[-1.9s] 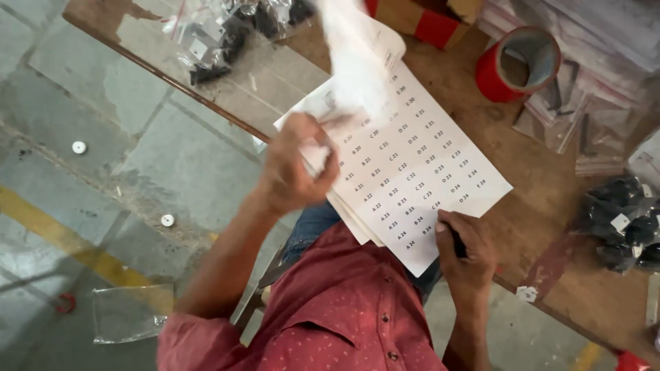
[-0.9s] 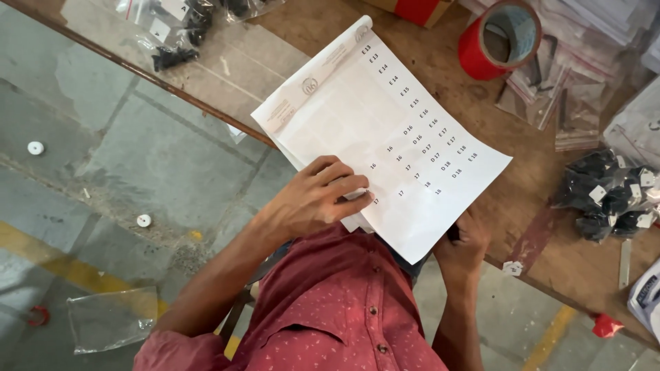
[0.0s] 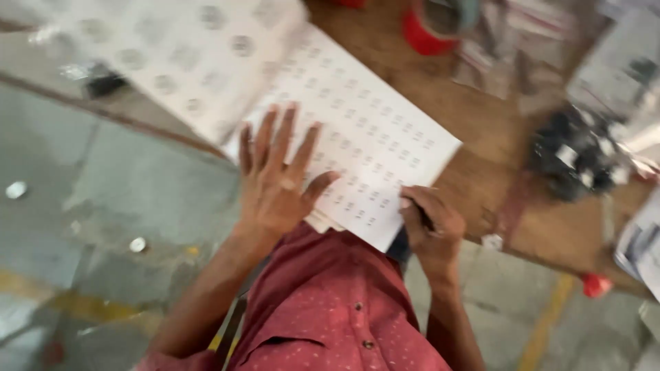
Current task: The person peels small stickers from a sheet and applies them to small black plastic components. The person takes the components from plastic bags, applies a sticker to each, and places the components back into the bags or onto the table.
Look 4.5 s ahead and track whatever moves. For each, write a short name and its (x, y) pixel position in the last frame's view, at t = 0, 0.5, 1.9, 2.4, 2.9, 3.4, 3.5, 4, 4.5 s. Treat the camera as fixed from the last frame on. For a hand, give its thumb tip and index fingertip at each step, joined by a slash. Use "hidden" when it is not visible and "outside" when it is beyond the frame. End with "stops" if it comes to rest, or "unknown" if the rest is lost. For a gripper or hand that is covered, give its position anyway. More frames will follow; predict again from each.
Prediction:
booklet of white label sheets: (325, 118) (323, 104) (323, 104) (323, 104) (323, 104) (310, 114) (298, 118) (284, 106) (281, 108)
metal cutter blade: (607, 220) (607, 220) (551, 234) (549, 250) (553, 247) (429, 155) (387, 121) (312, 99) (315, 102)
left hand: (333, 170)/(321, 126) (332, 163)/(313, 109) (344, 170)/(321, 118) (338, 167)/(321, 113) (337, 166)/(316, 114) (333, 167)/(289, 120) stops
right hand: (407, 200)/(409, 189) (534, 268)/(541, 263) (552, 248)/(568, 234) (563, 258)/(557, 248) (553, 249)/(552, 245) (420, 159)/(424, 133) (372, 128)/(371, 97) (299, 106)/(283, 83) (297, 104)/(288, 88)

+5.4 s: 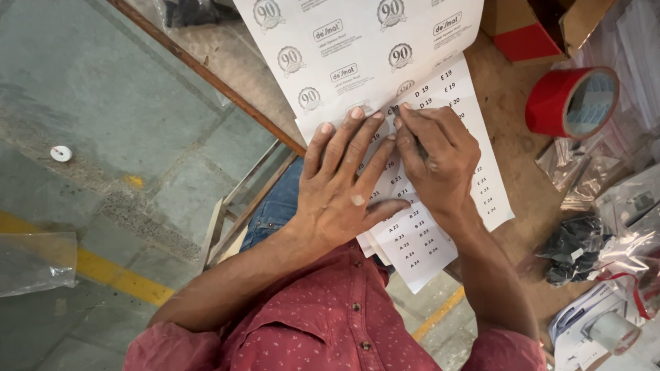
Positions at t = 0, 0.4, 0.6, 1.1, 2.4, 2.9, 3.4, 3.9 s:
metal cutter blade: (404, 122) (404, 122) (404, 122) (403, 123) (410, 133) (412, 139) (415, 146) (415, 150)
right hand: (401, 120)/(403, 106) (400, 122)/(403, 105) (399, 123)/(402, 104) (402, 128)/(403, 106) (410, 138)/(408, 120) (413, 145)/(412, 126) (418, 155)/(415, 135) (420, 160)/(417, 140)

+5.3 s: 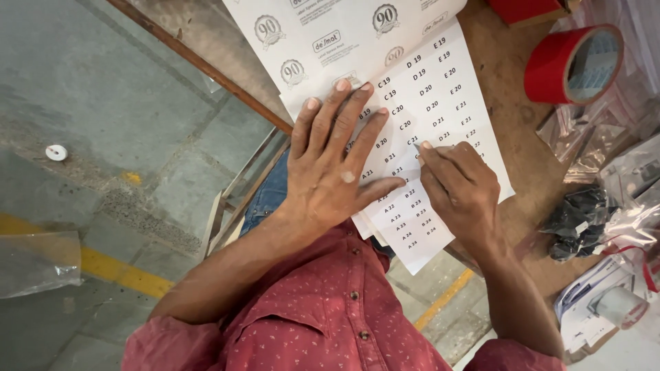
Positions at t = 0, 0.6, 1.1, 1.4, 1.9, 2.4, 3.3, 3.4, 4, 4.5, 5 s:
booklet of white label sheets: (385, 103) (385, 103) (385, 103) (385, 103) (385, 103) (385, 103) (385, 103) (385, 103) (385, 103) (401, 115) (387, 111)
metal cutter blade: (422, 154) (425, 162) (427, 168) (428, 168) (429, 169) (432, 168) (431, 167) (429, 166) (458, 175) (451, 180) (452, 178)
left hand: (405, 179)/(381, 114) (405, 181)/(379, 114) (404, 179)/(381, 113) (404, 178)/(381, 111) (403, 177)/(381, 114) (405, 177)/(384, 111) (400, 178)/(387, 116) (402, 179)/(389, 116) (374, 198)/(351, 151) (409, 212)/(389, 157) (393, 180)/(390, 163)
right hand: (425, 163)/(423, 144) (428, 171)/(426, 154) (429, 179)/(430, 160) (429, 182)/(429, 160) (429, 186)/(428, 166) (433, 186)/(433, 165) (428, 185)/(430, 159) (428, 179)/(429, 159) (453, 181)/(455, 164) stops

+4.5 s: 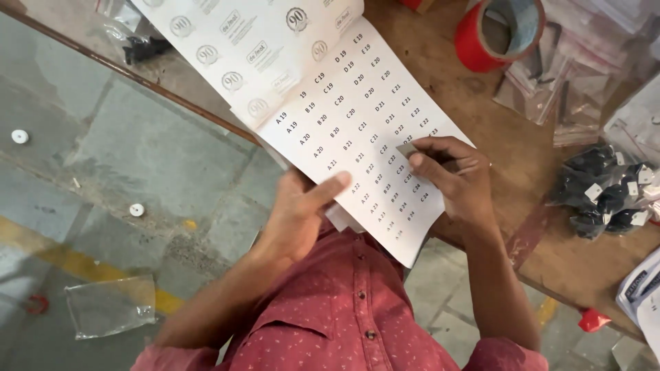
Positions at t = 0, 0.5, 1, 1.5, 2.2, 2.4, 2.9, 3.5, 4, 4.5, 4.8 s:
metal cutter blade: (416, 154) (403, 149) (401, 150) (395, 152) (393, 147) (391, 148) (388, 146) (388, 144) (436, 155) (443, 168) (440, 167)
small white letter sticker: (372, 141) (372, 141) (372, 141) (375, 144) (373, 140) (372, 141) (367, 139) (368, 139) (331, 108) (445, 198) (451, 202)
left hand: (344, 181)/(336, 143) (349, 163)/(355, 153) (348, 162)/(357, 154) (348, 164)/(355, 154) (352, 184)/(356, 169) (343, 205)/(336, 213) (370, 156)/(357, 126) (366, 152)/(357, 127) (338, 113)/(334, 118) (451, 198)/(451, 199) (459, 193)/(449, 205)
right hand: (414, 159)/(417, 145) (404, 153)/(404, 139) (401, 155)/(402, 141) (395, 156)/(396, 141) (393, 149)/(392, 139) (390, 149)/(391, 140) (389, 147)/(388, 140) (386, 146)/(387, 137) (434, 155)/(443, 149) (443, 212)/(460, 186) (474, 208)/(483, 203)

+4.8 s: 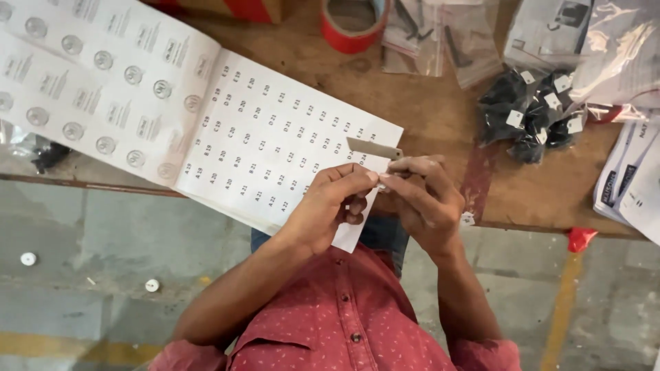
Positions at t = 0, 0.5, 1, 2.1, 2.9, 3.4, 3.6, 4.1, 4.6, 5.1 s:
small white letter sticker: (379, 181) (432, 158) (430, 159) (395, 119) (358, 124) (324, 80) (314, 68) (299, 49) stops
small clear zip bag with hex key: (404, 54) (404, 54) (415, 50) (394, 117) (359, 124) (324, 79) (314, 64) (297, 45) stops
left hand: (370, 174)/(369, 188) (403, 56)/(419, 31) (407, 47)/(418, 32) (378, 113)/(378, 117) (331, 115)/(341, 120) (267, 106)/(266, 97) (271, 118)/(267, 107) (272, 128)/(270, 114) (209, 187)/(171, 173) (223, 182)/(168, 167)
right hand: (391, 181)/(387, 175) (438, 163)/(441, 159) (436, 164)/(439, 160) (400, 126)/(403, 117) (367, 121)/(370, 106) (330, 74)/(342, 71) (320, 61)/(332, 61) (321, 43)/(320, 23) (318, 146)/(313, 135) (307, 154)/(302, 141)

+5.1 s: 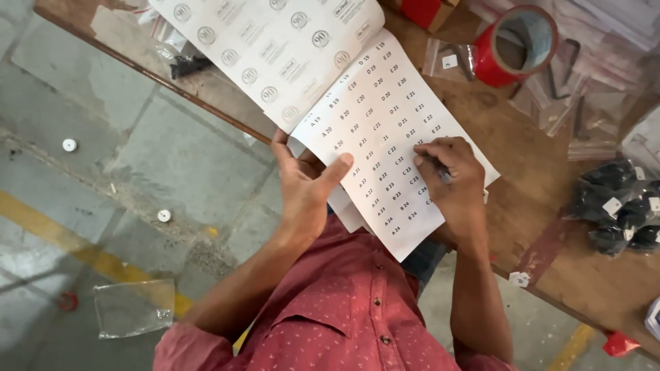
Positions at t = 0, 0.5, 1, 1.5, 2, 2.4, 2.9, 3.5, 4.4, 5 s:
metal cutter blade: (468, 180) (468, 180) (468, 180) (468, 180) (489, 184) (504, 195) hidden hidden hidden hidden
left hand: (344, 155)/(290, 121) (346, 155)/(282, 131) (351, 163)/(269, 120) (355, 165)/(267, 124) (348, 168)/(280, 140) (369, 178)/(337, 137) (360, 172)/(364, 144) (344, 156)/(356, 144) (350, 162)/(363, 140) (352, 163)/(361, 144)
right hand: (416, 160)/(418, 148) (380, 142)/(372, 119) (368, 145)/(361, 126) (390, 133)/(386, 118) (493, 183)/(494, 165) (387, 139)/(382, 118) (384, 150)/(372, 127) (398, 156)/(385, 145) (395, 161)/(380, 141) (395, 157)/(386, 145)

